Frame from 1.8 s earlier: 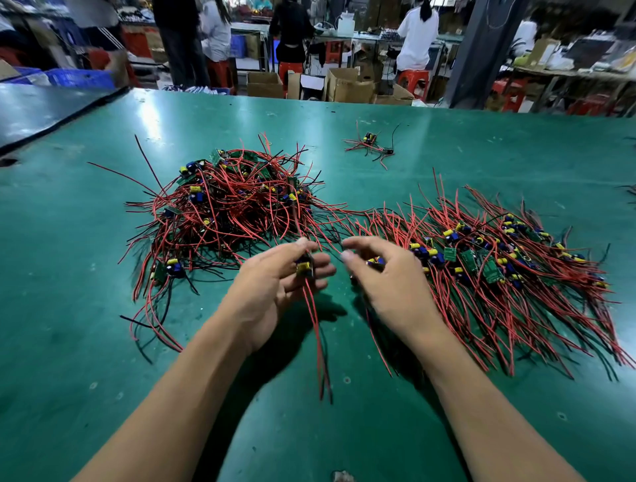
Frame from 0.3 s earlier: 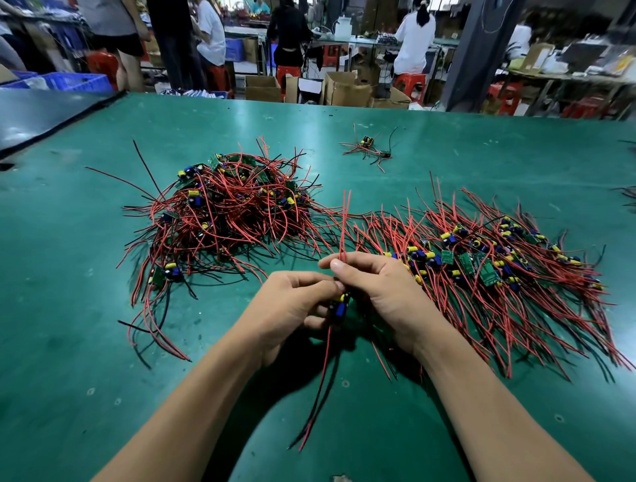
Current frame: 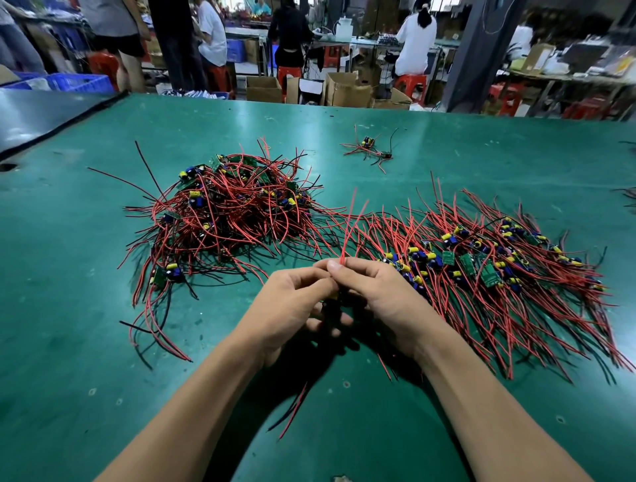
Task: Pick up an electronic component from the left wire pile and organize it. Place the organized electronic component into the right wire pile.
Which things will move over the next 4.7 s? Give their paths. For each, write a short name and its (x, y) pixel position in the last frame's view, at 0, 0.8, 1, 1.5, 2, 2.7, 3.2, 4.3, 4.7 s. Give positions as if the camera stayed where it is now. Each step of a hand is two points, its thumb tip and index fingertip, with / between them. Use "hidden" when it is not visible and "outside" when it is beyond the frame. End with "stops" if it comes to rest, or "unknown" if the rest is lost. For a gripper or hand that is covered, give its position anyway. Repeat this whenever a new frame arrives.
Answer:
small circuit board with red and black wires: (331, 310) (331, 313) (330, 314) (330, 321) (322, 277) (372, 260) hidden hidden hidden
left hand: (341, 283)/(349, 292) (344, 291)/(352, 301) (344, 288)/(353, 302) (353, 299)/(355, 314) (313, 249)/(326, 264) (323, 263)/(333, 267) (281, 265)/(278, 250) (284, 266)/(280, 257) (246, 273)/(243, 271)
right hand: (325, 264)/(311, 272) (334, 247)/(320, 270) (332, 253)/(315, 278) (388, 223)/(363, 244) (370, 233)/(371, 277) (358, 256)/(366, 239) (338, 282)/(335, 281) (332, 279)/(339, 274) (318, 285)/(324, 281)

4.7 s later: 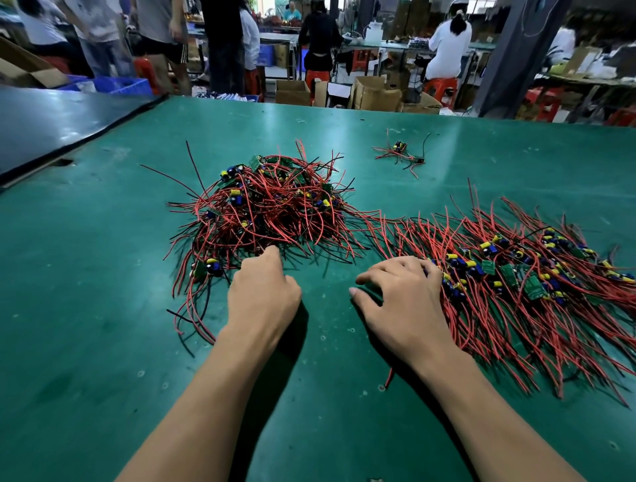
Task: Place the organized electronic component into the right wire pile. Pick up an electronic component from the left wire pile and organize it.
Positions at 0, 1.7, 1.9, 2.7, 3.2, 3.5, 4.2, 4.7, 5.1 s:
small circuit board with red and black wires: hidden (382, 279) (390, 296) (368, 322) (362, 322) (360, 320) (360, 326) (352, 318) (351, 318)
left hand: (281, 272)/(277, 269) (380, 272)/(385, 279) (379, 277)/(384, 278) (382, 301)/(386, 307) (385, 289)/(394, 306) (377, 289)/(387, 300) (393, 307)/(396, 322) (376, 295)/(379, 308) (381, 297)/(384, 311)
right hand: (351, 287)/(357, 284) (381, 243)/(360, 252) (371, 252)/(356, 264) (369, 269)/(348, 283) (381, 250)/(365, 273) (369, 261)/(353, 282) (420, 228)/(399, 271) (396, 237)/(373, 274) (386, 247)/(372, 266)

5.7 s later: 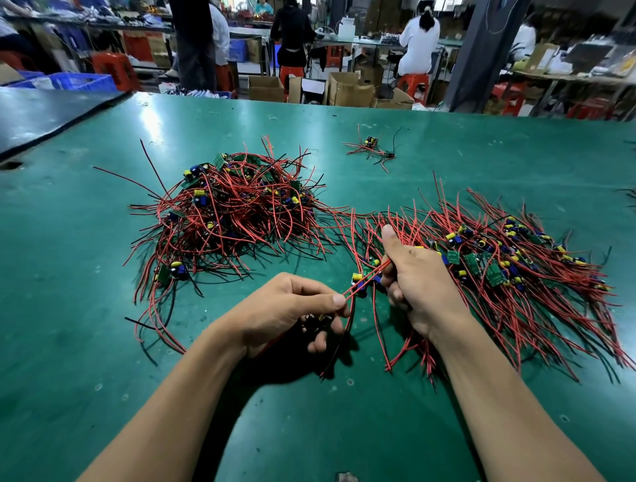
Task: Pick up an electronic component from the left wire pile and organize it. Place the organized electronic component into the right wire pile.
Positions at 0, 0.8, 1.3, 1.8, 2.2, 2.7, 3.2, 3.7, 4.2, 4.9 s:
small circuit board with red and black wires: (314, 322) (308, 308) (299, 298) (328, 280) (373, 266) hidden hidden hidden hidden hidden
small circuit board with red and black wires: (164, 275) (164, 275) (164, 275) (164, 275) (164, 275) (164, 275) (220, 273) (258, 265) (309, 254) (324, 259)
small circuit board with red and black wires: (179, 269) (179, 269) (179, 269) (179, 269) (179, 269) (179, 269) (231, 267) (256, 271) (282, 275) hidden
left hand: (345, 303)/(347, 317) (333, 289)/(337, 300) (315, 264)/(325, 276) (282, 225)/(325, 238) (317, 261)/(323, 268) (253, 284)/(250, 261) (288, 277)/(303, 266) (333, 265)/(342, 252) (288, 268)/(290, 249) (318, 245)/(335, 246)
right hand: (387, 223)/(389, 268) (389, 220)/(386, 258) (407, 217)/(366, 248) (306, 284)/(326, 259) (358, 257)/(366, 244) (313, 289)/(318, 288) (321, 288)/(321, 278) (338, 291)/(317, 266) (355, 238)/(346, 232) (377, 227)/(365, 229)

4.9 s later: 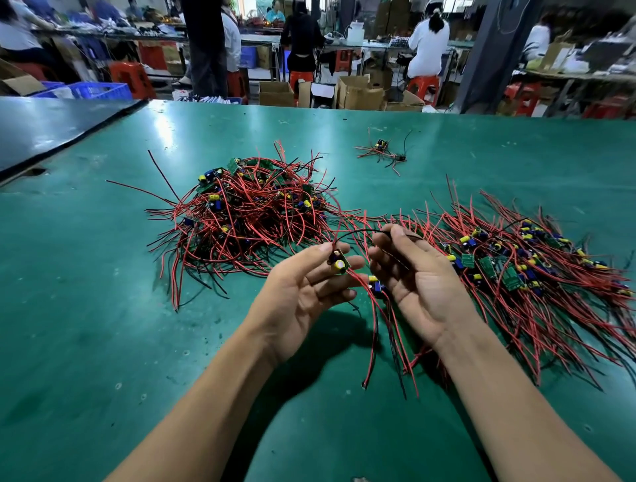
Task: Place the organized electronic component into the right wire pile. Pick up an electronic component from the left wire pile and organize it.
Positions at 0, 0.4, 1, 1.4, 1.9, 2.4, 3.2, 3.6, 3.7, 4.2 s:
small circuit board with red and black wires: (338, 262) (340, 285) (362, 315) (349, 297) (360, 294) (351, 291) (350, 306) (351, 303) (347, 305) (340, 309)
left hand: (331, 248)/(347, 249) (353, 263)/(356, 274) (372, 292)/(383, 295) (358, 279)/(368, 280) (360, 282)/(368, 283) (351, 279)/(363, 281) (353, 293)/(361, 296) (357, 292)/(365, 300) (356, 292)/(366, 299) (352, 275)/(358, 281)
right hand: (390, 230)/(378, 232) (350, 250)/(330, 261) (363, 241)/(343, 269) (346, 258)/(333, 272) (356, 249)/(347, 267) (351, 259)/(339, 263) (340, 264)/(328, 281) (374, 238)/(367, 263) (373, 239)/(365, 267) (347, 264)/(333, 269)

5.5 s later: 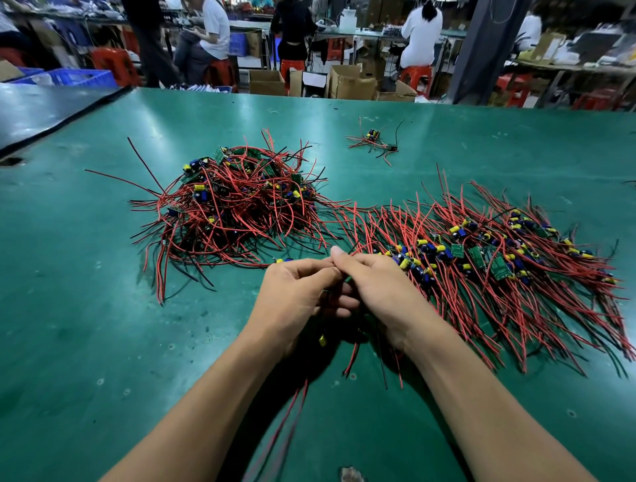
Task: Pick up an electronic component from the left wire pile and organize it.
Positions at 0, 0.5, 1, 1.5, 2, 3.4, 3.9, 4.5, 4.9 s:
small circuit board with red and black wires: (324, 336) (326, 337) (323, 331) (320, 333) (326, 341) (304, 276) (329, 244) (344, 263) (354, 282)
left hand: (341, 271)/(349, 275) (352, 275)/(357, 284) (342, 266)/(346, 276) (352, 275)/(357, 284) (362, 286)/(367, 294) (297, 237)/(310, 238) (307, 234)/(304, 233) (333, 247)/(346, 251) (359, 289)/(349, 266)
right hand: (330, 246)/(320, 276) (363, 223)/(350, 250) (337, 237)/(318, 257) (356, 228)/(347, 249) (373, 230)/(378, 254) (298, 310)/(307, 274) (338, 240)/(326, 234) (342, 236)/(324, 251) (343, 243)/(324, 252)

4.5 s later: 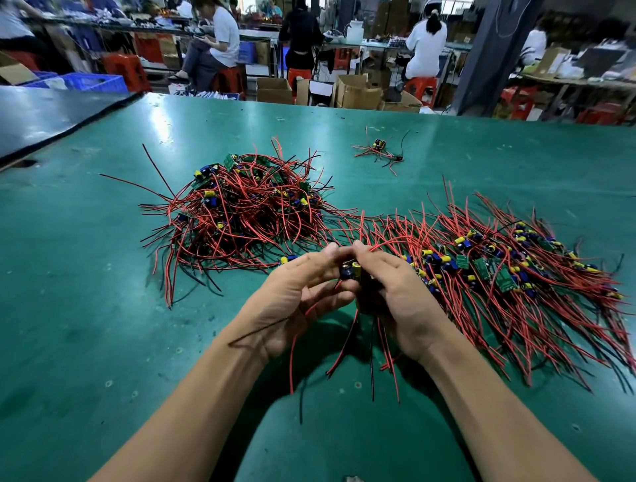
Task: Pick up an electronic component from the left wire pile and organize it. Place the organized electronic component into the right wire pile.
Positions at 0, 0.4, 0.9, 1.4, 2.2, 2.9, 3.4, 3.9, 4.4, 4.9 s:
small circuit board with red and black wires: (351, 270) (360, 289) (357, 302) (351, 310) (347, 308) (342, 315) (350, 263) (372, 284) stops
small circuit board with red and black wires: (288, 259) (288, 259) (288, 259) (288, 259) (288, 259) (288, 259) (288, 259) (288, 259) (291, 264) (335, 255)
left hand: (342, 255)/(353, 259) (365, 297)/(356, 274) (358, 281)/(368, 287) (360, 293)/(369, 301) (358, 290)/(368, 298) (359, 299)/(366, 309) (306, 226)/(345, 237) (294, 231)/(298, 241) (295, 273)/(290, 269) (328, 269)/(327, 273)
right hand: (350, 244)/(332, 258) (351, 251)/(332, 259) (346, 256)/(325, 262) (354, 258)/(341, 262) (344, 265)/(337, 272) (420, 216)/(397, 255) (336, 267)/(344, 249) (387, 257)/(398, 228) (375, 288)/(355, 276) (337, 282)/(343, 244)

